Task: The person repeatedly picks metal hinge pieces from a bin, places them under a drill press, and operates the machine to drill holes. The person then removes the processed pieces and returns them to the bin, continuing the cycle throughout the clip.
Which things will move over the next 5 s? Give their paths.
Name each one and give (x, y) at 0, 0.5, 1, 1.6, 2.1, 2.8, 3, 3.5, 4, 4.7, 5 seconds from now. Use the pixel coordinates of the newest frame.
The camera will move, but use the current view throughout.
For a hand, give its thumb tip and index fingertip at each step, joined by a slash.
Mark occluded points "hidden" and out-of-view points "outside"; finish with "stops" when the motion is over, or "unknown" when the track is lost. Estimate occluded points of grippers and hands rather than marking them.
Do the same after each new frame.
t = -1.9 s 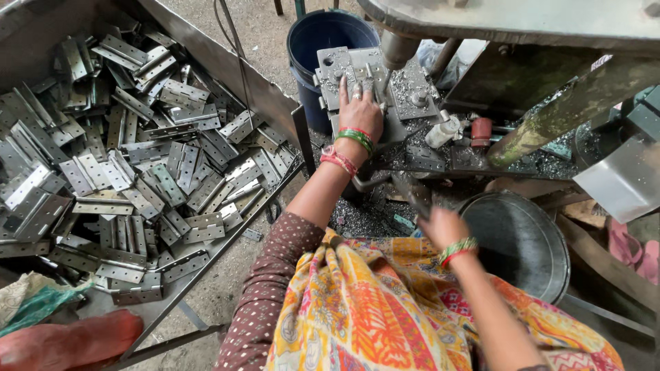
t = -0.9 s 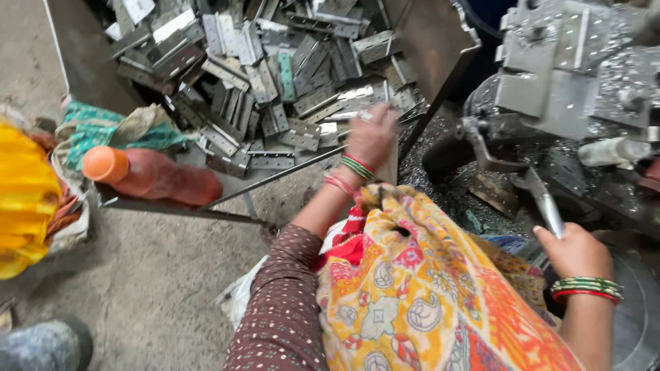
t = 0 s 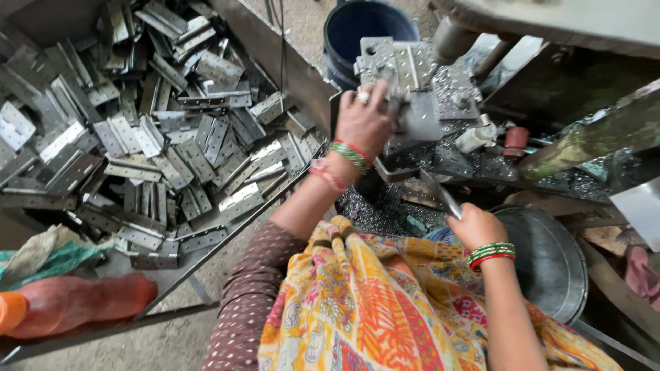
drill press feed lever: (440, 194) (439, 195) (440, 189) (434, 194) (436, 195) (436, 193) (433, 197) (436, 192) (438, 195) (425, 203) (432, 194)
steel hinge: (390, 103) (397, 119) (410, 113) (408, 103) (405, 92) (408, 68) (411, 60) (428, 145) (400, 109) (409, 104) (408, 102)
left hand: (384, 119)/(393, 100) (372, 127)/(368, 97) (427, 131)/(410, 121) (417, 129)/(404, 125) (413, 116)/(405, 112) (412, 98)/(404, 99) (411, 98)/(405, 101) (421, 164)/(421, 155) (405, 120)/(394, 108) (415, 128)/(406, 102) (409, 126)/(402, 112)
right hand: (449, 218)/(462, 220) (447, 220)/(459, 221) (450, 210)/(462, 210) (444, 218)/(454, 219) (444, 217)/(456, 218) (443, 220)/(454, 223) (433, 225)/(446, 231) (445, 217)/(457, 217) (447, 217)/(457, 218) (431, 225)/(441, 226) (442, 219)/(450, 220)

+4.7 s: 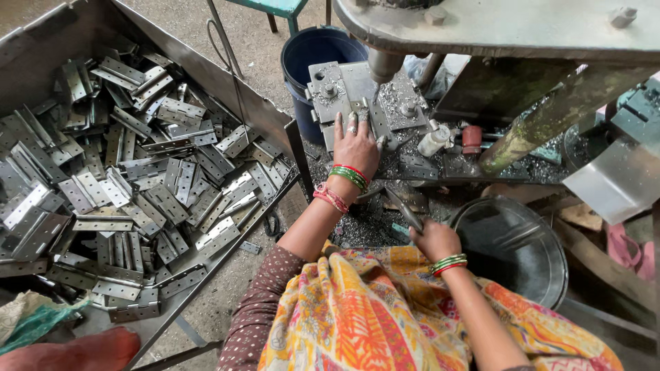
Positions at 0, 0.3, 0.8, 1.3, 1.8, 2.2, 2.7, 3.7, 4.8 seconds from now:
drill press feed lever: (404, 209) (409, 200) (410, 198) (409, 200) (421, 201) (422, 188) (423, 188) (418, 196) (414, 198)
steel hinge: (369, 120) (368, 117) (367, 105) (359, 95) (365, 81) stops
steel hinge: (179, 180) (179, 180) (179, 180) (179, 180) (179, 180) (179, 180) (178, 163) (367, 126) (375, 121)
left hand: (379, 140)/(367, 117) (374, 139)/(366, 127) (378, 126)/(366, 123) (375, 123)/(366, 123) (364, 125)/(366, 120) (208, 174)/(192, 159) (189, 170)/(181, 149) (367, 158)/(360, 132) (385, 143)/(371, 129)
right hand: (412, 230)/(423, 229) (422, 222)/(430, 222) (422, 219)/(431, 218) (420, 219)/(431, 221) (425, 222)/(441, 224) (435, 215)/(456, 219) (436, 213)/(455, 213) (431, 220)/(440, 223) (426, 222)/(433, 224)

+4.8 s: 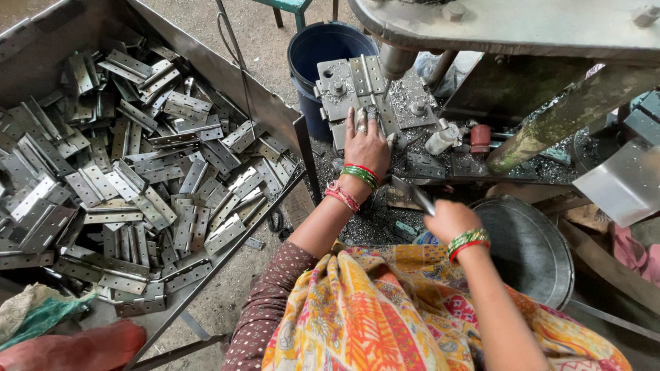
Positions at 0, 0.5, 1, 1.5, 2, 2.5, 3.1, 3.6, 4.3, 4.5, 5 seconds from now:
steel hinge: (376, 114) (372, 103) (371, 97) (366, 86) (365, 84) (389, 151) (363, 137) (377, 111) (372, 114) (370, 102) (369, 92)
left hand: (387, 138)/(372, 123) (381, 130)/(371, 123) (377, 121)/(372, 122) (380, 118)/(370, 117) (380, 116)/(373, 120) (398, 156)/(398, 151) (393, 159)/(369, 134) (379, 140)/(371, 127) (384, 133)/(369, 122) (382, 122)/(370, 118) (379, 115)/(369, 110)
right hand: (428, 218)/(435, 221) (429, 213)/(438, 213) (431, 217)/(439, 216) (431, 215)/(441, 216) (428, 220)/(437, 222) (427, 217)/(439, 216) (430, 223)/(438, 223) (414, 220)/(428, 220) (420, 218)/(430, 218) (419, 218)/(431, 215) (427, 217)/(435, 220)

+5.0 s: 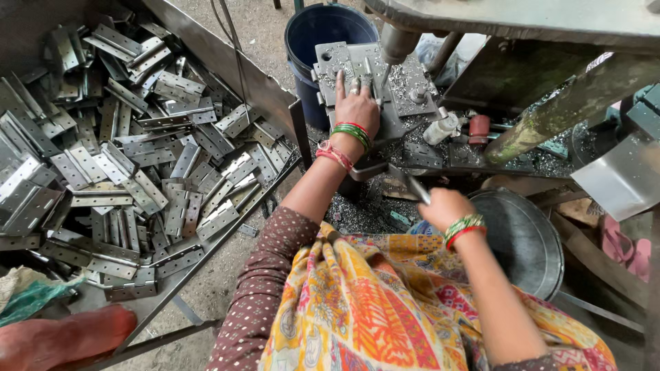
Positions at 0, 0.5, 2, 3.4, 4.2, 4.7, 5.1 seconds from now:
drill press feed lever: (411, 184) (417, 182) (415, 186) (414, 190) (411, 195) (411, 203) (412, 196)
steel hinge: (368, 80) (368, 63) (365, 68) (365, 68) (365, 68) hidden hidden
steel hinge: (184, 212) (184, 212) (209, 168) (377, 114) (372, 89) (369, 86) (369, 73)
left hand: (378, 104)/(368, 100) (381, 98)/(369, 98) (222, 175)/(219, 169) (382, 137)/(372, 121) (374, 121)/(369, 115) (380, 116)/(368, 112) (383, 102)/(372, 97)
right hand: (423, 209)/(431, 212) (423, 205)/(436, 204) (426, 210)/(442, 210) (425, 214)/(434, 214) (414, 223)/(426, 226) (416, 225)/(430, 229) (417, 221)/(430, 222)

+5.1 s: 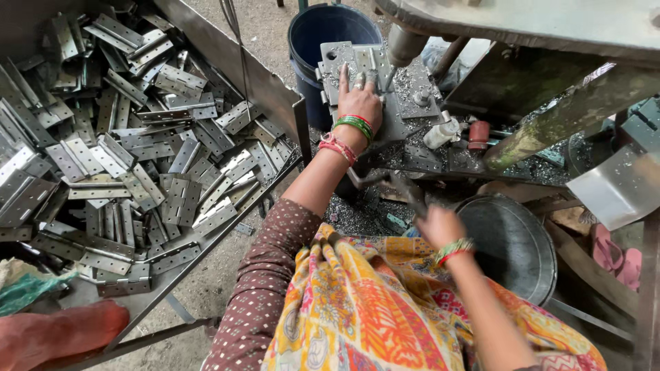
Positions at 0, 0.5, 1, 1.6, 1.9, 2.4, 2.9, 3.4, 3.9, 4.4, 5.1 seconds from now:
drill press feed lever: (408, 193) (414, 188) (413, 184) (410, 182) (406, 201) (405, 203) (405, 201) (411, 196) (420, 179) (424, 177) (419, 186)
steel hinge: (371, 68) (391, 119) (380, 107) (380, 109) (379, 106) (376, 94) (372, 81) (375, 61) stops
greenish steel hinge: (142, 188) (142, 188) (142, 188) (142, 188) (142, 188) (142, 188) (142, 188) (142, 188) (142, 188) (145, 178) (178, 192)
left hand: (384, 97)/(373, 93) (389, 154)/(385, 143) (394, 130)/(395, 119) (394, 131)/(377, 116) (383, 129)/(374, 118) (380, 119)/(373, 109) (381, 107)/(370, 94) (388, 98)/(377, 92) (227, 178)/(224, 169) (175, 205)/(165, 193) (191, 208)/(184, 203)
right hand: (413, 218)/(426, 219) (424, 209)/(437, 210) (425, 210)/(435, 211) (424, 205)/(433, 204) (410, 218)/(419, 216) (411, 223)/(421, 227) (412, 221)/(425, 223) (417, 216)/(431, 218) (432, 206)/(451, 208) (435, 203)/(453, 204) (427, 207)/(443, 208)

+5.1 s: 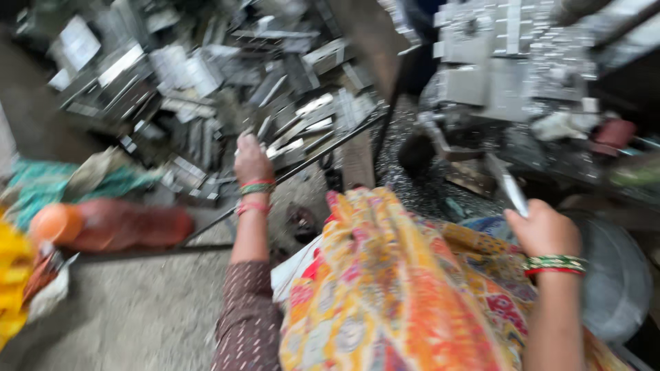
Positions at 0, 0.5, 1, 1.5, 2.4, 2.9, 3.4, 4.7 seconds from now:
drill press feed lever: (506, 185) (508, 188) (507, 188) (486, 195) (491, 197) (496, 191) (499, 188) (494, 183)
greenish steel hinge: (253, 126) (503, 76) (508, 104) (515, 74) (509, 52) (515, 30) (518, 99) (506, 79)
left hand: (259, 145)/(254, 138) (487, 129)/(503, 106) (512, 139)/(491, 126) (494, 117)/(485, 106) (493, 89)/(483, 88) (501, 74)/(487, 73) (489, 140)/(489, 130) (502, 108)/(489, 74)
right hand: (509, 211)/(527, 218) (515, 217)/(525, 221) (513, 214)/(523, 214) (480, 223)/(491, 232) (486, 220)/(499, 225) (490, 219)/(504, 225) (504, 216)/(517, 218) (497, 216)/(506, 218)

